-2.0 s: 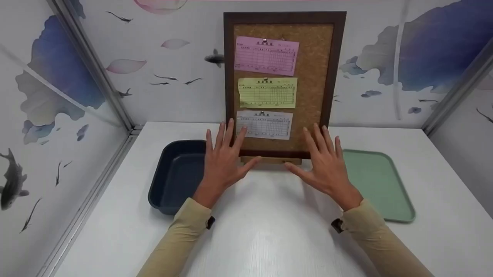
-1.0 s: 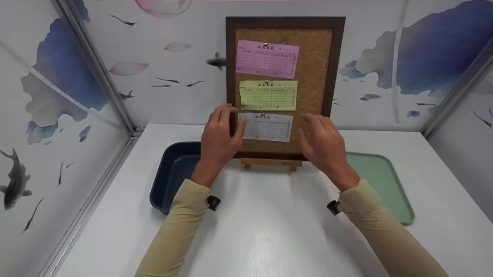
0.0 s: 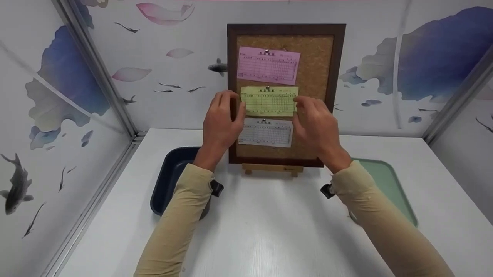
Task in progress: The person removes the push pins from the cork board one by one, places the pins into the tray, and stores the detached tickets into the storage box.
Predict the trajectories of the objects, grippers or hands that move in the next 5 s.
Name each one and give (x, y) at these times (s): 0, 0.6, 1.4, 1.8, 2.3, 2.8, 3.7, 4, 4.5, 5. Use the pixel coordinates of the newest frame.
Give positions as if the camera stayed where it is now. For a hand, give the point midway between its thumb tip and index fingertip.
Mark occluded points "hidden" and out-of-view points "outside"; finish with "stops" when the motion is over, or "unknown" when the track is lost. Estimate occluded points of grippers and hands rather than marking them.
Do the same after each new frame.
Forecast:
left hand: (245, 102) (245, 93) (240, 80) (244, 81) (247, 76) (249, 73) (254, 79) (252, 77) (245, 71) (245, 75)
right hand: (297, 109) (292, 100) (286, 85) (281, 74) (276, 69) (273, 63) (271, 56) stops

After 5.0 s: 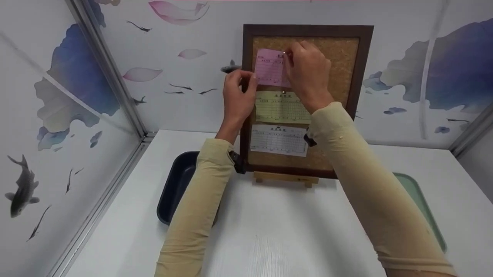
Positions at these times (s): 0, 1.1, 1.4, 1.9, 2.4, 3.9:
pink ticket: (278, 68) (277, 69) (277, 70) (277, 69) (278, 70) (270, 90)
left hand: (260, 79) (261, 81) (260, 81) (260, 80) (259, 82) (243, 95)
right hand: (290, 56) (289, 56) (290, 57) (290, 57) (290, 59) (318, 95)

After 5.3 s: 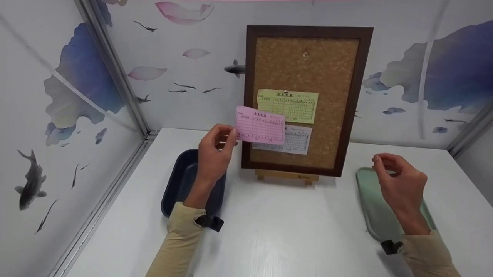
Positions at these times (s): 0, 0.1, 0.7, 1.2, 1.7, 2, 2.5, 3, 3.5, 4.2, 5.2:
pink ticket: (260, 126) (259, 130) (241, 137) (231, 163) (215, 171) (210, 168) (195, 185) (196, 185) (204, 192) stops
metal push pin: (373, 159) (377, 162) hidden hidden hidden hidden hidden hidden hidden hidden (377, 191)
left hand: (240, 132) (239, 135) (221, 140) (213, 154) (195, 163) (188, 162) (183, 162) (192, 161) (196, 158) (208, 158) (217, 156)
right hand: (379, 158) (382, 161) (390, 170) (386, 175) (383, 180) (382, 182) (381, 183) (381, 186) (381, 189) (382, 193) (381, 182)

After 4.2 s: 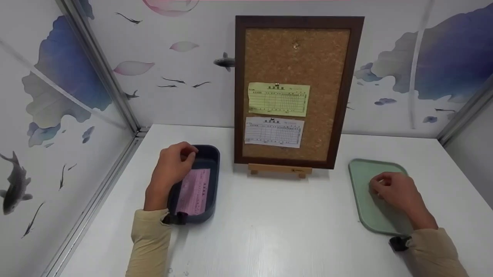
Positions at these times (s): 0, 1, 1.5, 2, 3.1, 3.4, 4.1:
left hand: (200, 154) (208, 151) (218, 149) (226, 144) (245, 118) (246, 114) (254, 110)
right hand: (374, 183) (373, 173) (370, 159) (355, 153) (323, 130) (318, 126) (303, 111)

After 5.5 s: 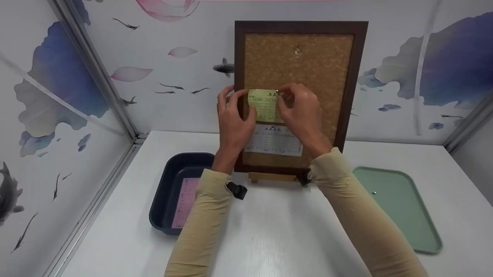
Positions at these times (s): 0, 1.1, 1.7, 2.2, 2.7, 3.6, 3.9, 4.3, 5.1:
yellow-green ticket: (273, 106) (271, 107) (270, 107) (270, 107) (271, 107) (275, 109) (275, 111) (272, 118) (249, 142)
metal push pin: (277, 92) (278, 91) hidden hidden hidden (282, 98) (289, 105) (309, 123) (356, 153)
left hand: (254, 100) (255, 100) (254, 101) (254, 102) (254, 101) (253, 103) (251, 105) (248, 116) (221, 136)
right hand: (282, 97) (282, 96) (283, 96) (283, 97) (284, 97) (286, 101) (292, 108) (313, 126) (359, 155)

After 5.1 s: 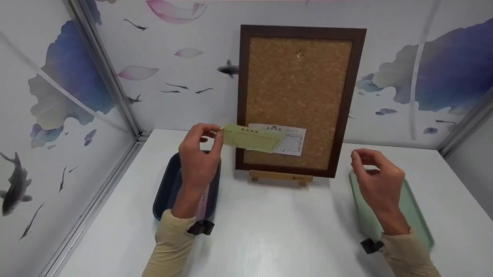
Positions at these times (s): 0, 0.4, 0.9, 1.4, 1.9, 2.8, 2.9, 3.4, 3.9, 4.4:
yellow-green ticket: (252, 138) (227, 150) (224, 144) (217, 149) (199, 157) (184, 196) stops
metal push pin: (353, 152) (375, 159) (386, 162) hidden hidden hidden hidden hidden (374, 192) (374, 189)
left hand: (225, 133) (206, 139) (201, 140) (193, 140) (180, 147) (196, 169) (197, 171) (199, 173) (202, 172) (203, 173)
right hand: (356, 155) (380, 160) (389, 163) (387, 167) (384, 172) (378, 181) (378, 181) (376, 184) (377, 187) (378, 188)

